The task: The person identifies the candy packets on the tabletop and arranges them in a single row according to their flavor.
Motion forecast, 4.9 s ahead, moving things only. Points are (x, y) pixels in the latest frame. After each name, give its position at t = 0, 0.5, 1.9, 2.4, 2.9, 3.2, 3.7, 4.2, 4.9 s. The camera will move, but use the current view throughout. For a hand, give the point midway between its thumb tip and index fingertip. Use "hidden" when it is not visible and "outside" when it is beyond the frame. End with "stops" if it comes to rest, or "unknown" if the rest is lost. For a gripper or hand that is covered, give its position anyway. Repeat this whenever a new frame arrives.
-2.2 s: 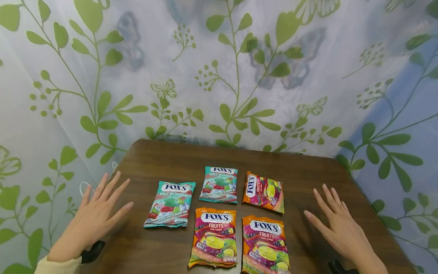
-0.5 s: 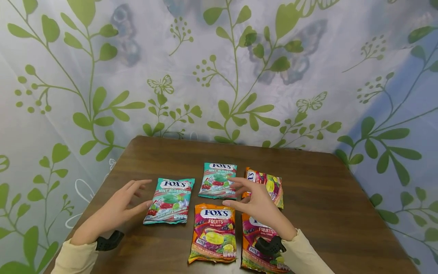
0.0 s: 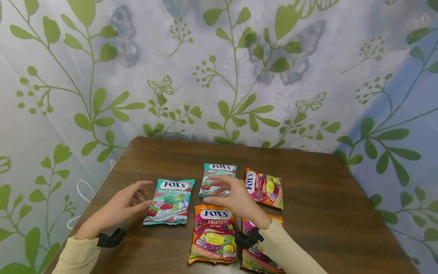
teal Fox's mint candy packet: (170, 202) (170, 202) (169, 201) (169, 202) (163, 193) (158, 184) (150, 167) (145, 160) (142, 158)
left hand: (154, 194) (157, 196) (161, 201) (161, 201) (156, 193) (150, 182) (143, 167) (137, 159) (135, 157)
right hand: (210, 189) (196, 195) (185, 200) (185, 200) (178, 191) (173, 182) (165, 168) (160, 163) (156, 161)

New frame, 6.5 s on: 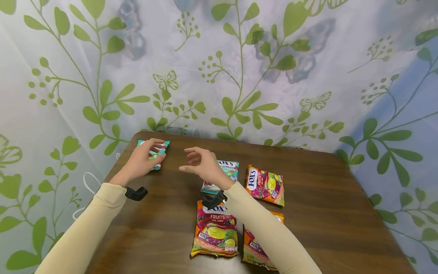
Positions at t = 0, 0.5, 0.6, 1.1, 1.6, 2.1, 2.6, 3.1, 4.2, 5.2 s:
left hand: (166, 148) (185, 157) (188, 159) (199, 165) (205, 171) (209, 173) (211, 173) (215, 176) (214, 178) (208, 171)
right hand: (184, 159) (204, 164) (208, 165) (225, 169) (233, 171) (235, 172) (233, 175) (232, 177) (232, 178) (226, 172)

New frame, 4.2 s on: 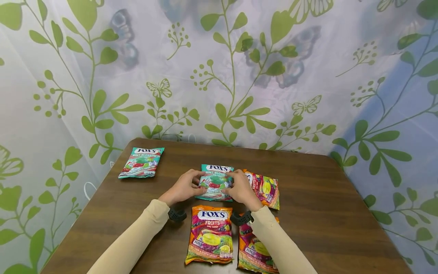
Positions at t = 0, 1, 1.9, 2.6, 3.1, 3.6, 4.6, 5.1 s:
teal Fox's mint candy packet: (215, 183) (210, 177) (194, 169) (186, 166) stops
left hand: (209, 183) (202, 176) (186, 168) (179, 164) stops
right hand: (227, 182) (220, 177) (204, 169) (196, 166) stops

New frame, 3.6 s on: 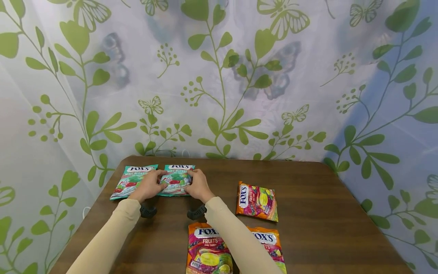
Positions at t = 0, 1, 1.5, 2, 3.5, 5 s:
left hand: (170, 180) (170, 180) (170, 180) (173, 178) (228, 191) (243, 198)
right hand: (188, 179) (189, 180) (190, 181) (190, 183) (241, 190) (273, 199)

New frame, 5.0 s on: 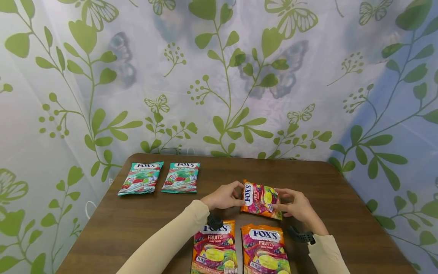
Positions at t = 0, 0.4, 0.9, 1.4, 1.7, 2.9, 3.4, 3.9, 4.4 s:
orange Fox's fruits candy packet: (261, 200) (261, 200) (261, 200) (262, 200) (261, 200) (248, 192) (235, 185) (231, 180) (227, 178)
left hand: (248, 196) (251, 197) (252, 197) (252, 197) (252, 198) (243, 184) (233, 175) (229, 170) (228, 169)
right hand: (278, 198) (278, 199) (277, 200) (277, 200) (276, 201) (262, 196) (247, 191) (236, 188) (229, 187)

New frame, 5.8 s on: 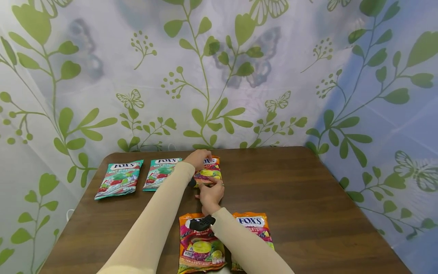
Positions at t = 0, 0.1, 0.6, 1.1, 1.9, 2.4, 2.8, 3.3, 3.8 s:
left hand: (210, 164) (210, 164) (209, 163) (213, 161) (201, 184) (194, 204) (185, 215) (186, 223) (188, 227)
right hand: (207, 181) (207, 181) (206, 182) (209, 182) (215, 199) (216, 219) (216, 228) (214, 232) (212, 235)

